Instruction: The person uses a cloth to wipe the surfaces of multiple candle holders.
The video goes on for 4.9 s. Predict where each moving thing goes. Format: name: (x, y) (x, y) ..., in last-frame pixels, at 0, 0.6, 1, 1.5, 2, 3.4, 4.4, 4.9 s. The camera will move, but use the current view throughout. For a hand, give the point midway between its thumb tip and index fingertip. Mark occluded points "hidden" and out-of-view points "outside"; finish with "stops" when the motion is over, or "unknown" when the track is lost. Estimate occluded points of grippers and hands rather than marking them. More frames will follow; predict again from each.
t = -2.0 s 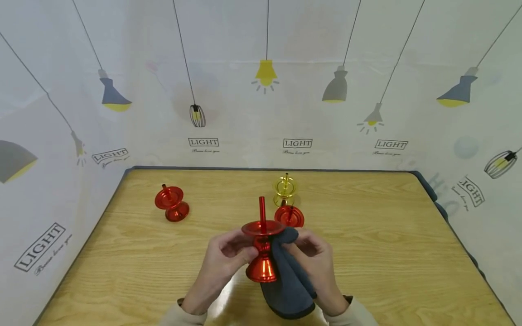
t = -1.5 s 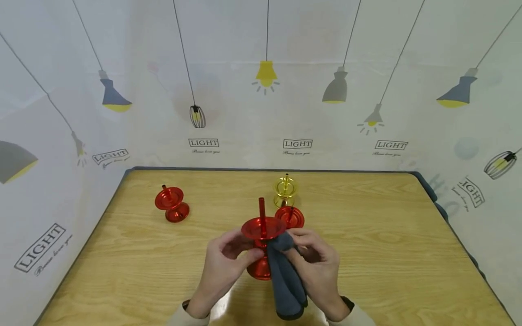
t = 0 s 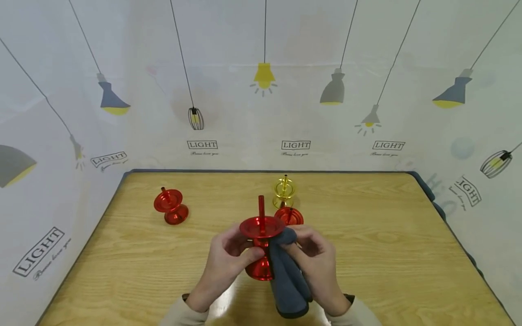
red metal candle holder: (262, 243) (263, 240) (264, 244) (263, 243) (262, 241) (264, 248) (253, 247) (242, 194)
dark blue-gray cloth: (288, 274) (283, 273) (290, 275) (284, 275) (283, 272) (292, 278) (284, 274) (312, 289)
left hand: (266, 233) (268, 236) (265, 236) (266, 234) (267, 235) (267, 236) (255, 237) (244, 191)
right hand: (283, 236) (285, 237) (285, 237) (283, 239) (282, 237) (286, 239) (289, 238) (315, 261)

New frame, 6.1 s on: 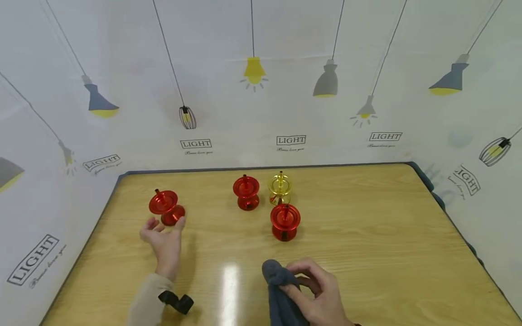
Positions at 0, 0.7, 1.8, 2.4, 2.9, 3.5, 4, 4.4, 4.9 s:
red metal candle holder: (167, 207) (197, 209) (247, 273) (255, 265) (258, 257) (259, 257) (256, 272) (259, 258) (260, 267)
dark blue-gray cloth: (283, 294) (278, 295) (271, 281) (279, 273) (283, 268) (284, 267) (282, 276) (285, 264) (285, 275)
left hand: (174, 213) (202, 207) (253, 270) (263, 262) (266, 256) (268, 254) (265, 259) (266, 255) (267, 259)
right hand: (283, 272) (278, 265) (269, 251) (278, 243) (285, 239) (285, 239) (282, 240) (285, 236) (285, 242)

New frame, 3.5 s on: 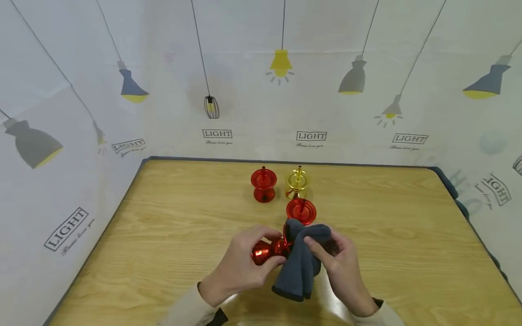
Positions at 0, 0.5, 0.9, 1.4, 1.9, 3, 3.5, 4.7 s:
red metal candle holder: (277, 247) (273, 261) (277, 247) (277, 256) (286, 243) (289, 244) (287, 264) (291, 250)
dark blue-gray cloth: (300, 259) (299, 267) (301, 256) (302, 267) (308, 256) (311, 253) (315, 269) (317, 257)
left hand: (285, 245) (282, 249) (283, 246) (284, 250) (289, 243) (290, 244) (290, 252) (296, 247)
right hand: (303, 232) (300, 232) (303, 228) (303, 235) (311, 226) (314, 224) (312, 232) (315, 227)

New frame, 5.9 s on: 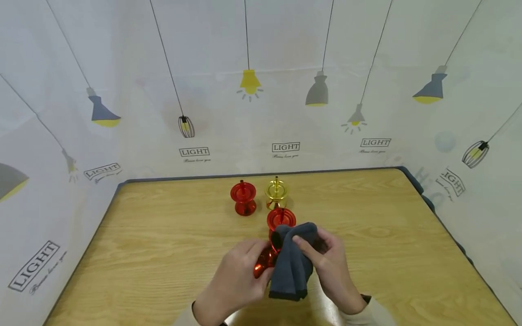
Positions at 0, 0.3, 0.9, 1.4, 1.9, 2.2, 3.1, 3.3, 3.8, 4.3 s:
red metal candle holder: (270, 255) (266, 272) (271, 260) (277, 256) (275, 261) (280, 255) (281, 250) (281, 251) (285, 253) (290, 253)
dark blue-gray cloth: (291, 261) (295, 274) (294, 261) (299, 255) (297, 258) (302, 254) (304, 245) (303, 244) (306, 252) (311, 245)
left hand: (274, 256) (271, 263) (275, 253) (279, 250) (278, 249) (283, 250) (284, 245) (286, 246) (286, 248) (288, 244)
right hand: (292, 231) (292, 237) (285, 243) (295, 237) (293, 242) (297, 236) (300, 233) (299, 235) (304, 233) (306, 229)

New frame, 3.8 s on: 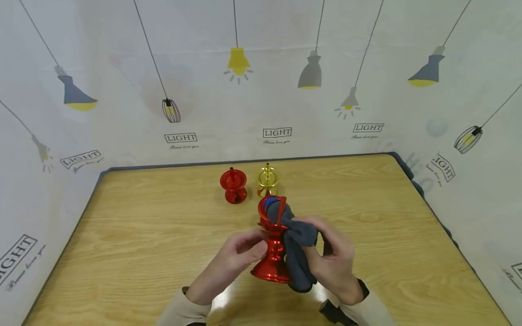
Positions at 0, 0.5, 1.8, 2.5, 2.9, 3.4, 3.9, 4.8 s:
red metal candle holder: (275, 245) (281, 245) (267, 243) (259, 242) (258, 244) (264, 241) (263, 245) (264, 239)
dark blue-gray cloth: (297, 244) (302, 238) (284, 240) (276, 237) (280, 244) (283, 237) (283, 242) (284, 236)
left hand: (277, 240) (278, 236) (273, 237) (266, 235) (263, 235) (269, 234) (267, 234) (273, 234)
right hand: (295, 225) (297, 221) (280, 226) (273, 223) (276, 223) (278, 223) stops

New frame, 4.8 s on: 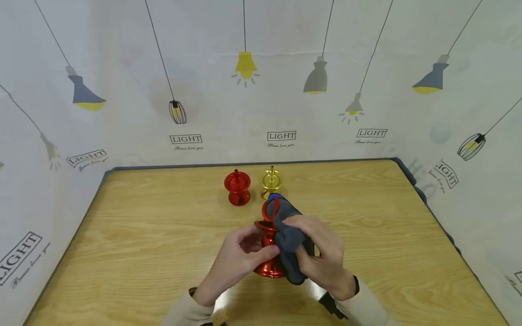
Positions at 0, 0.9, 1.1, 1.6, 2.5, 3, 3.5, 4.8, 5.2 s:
red metal candle holder: (269, 241) (268, 247) (268, 249) (268, 247) (268, 247) (274, 249) (271, 255) (270, 238) (267, 242)
dark blue-gray cloth: (290, 238) (289, 243) (289, 248) (289, 246) (290, 245) (295, 248) (293, 254) (288, 269) (289, 273)
right hand: (287, 227) (287, 227) (286, 229) (284, 228) (286, 228) (291, 229) (291, 235) (291, 239) (289, 239)

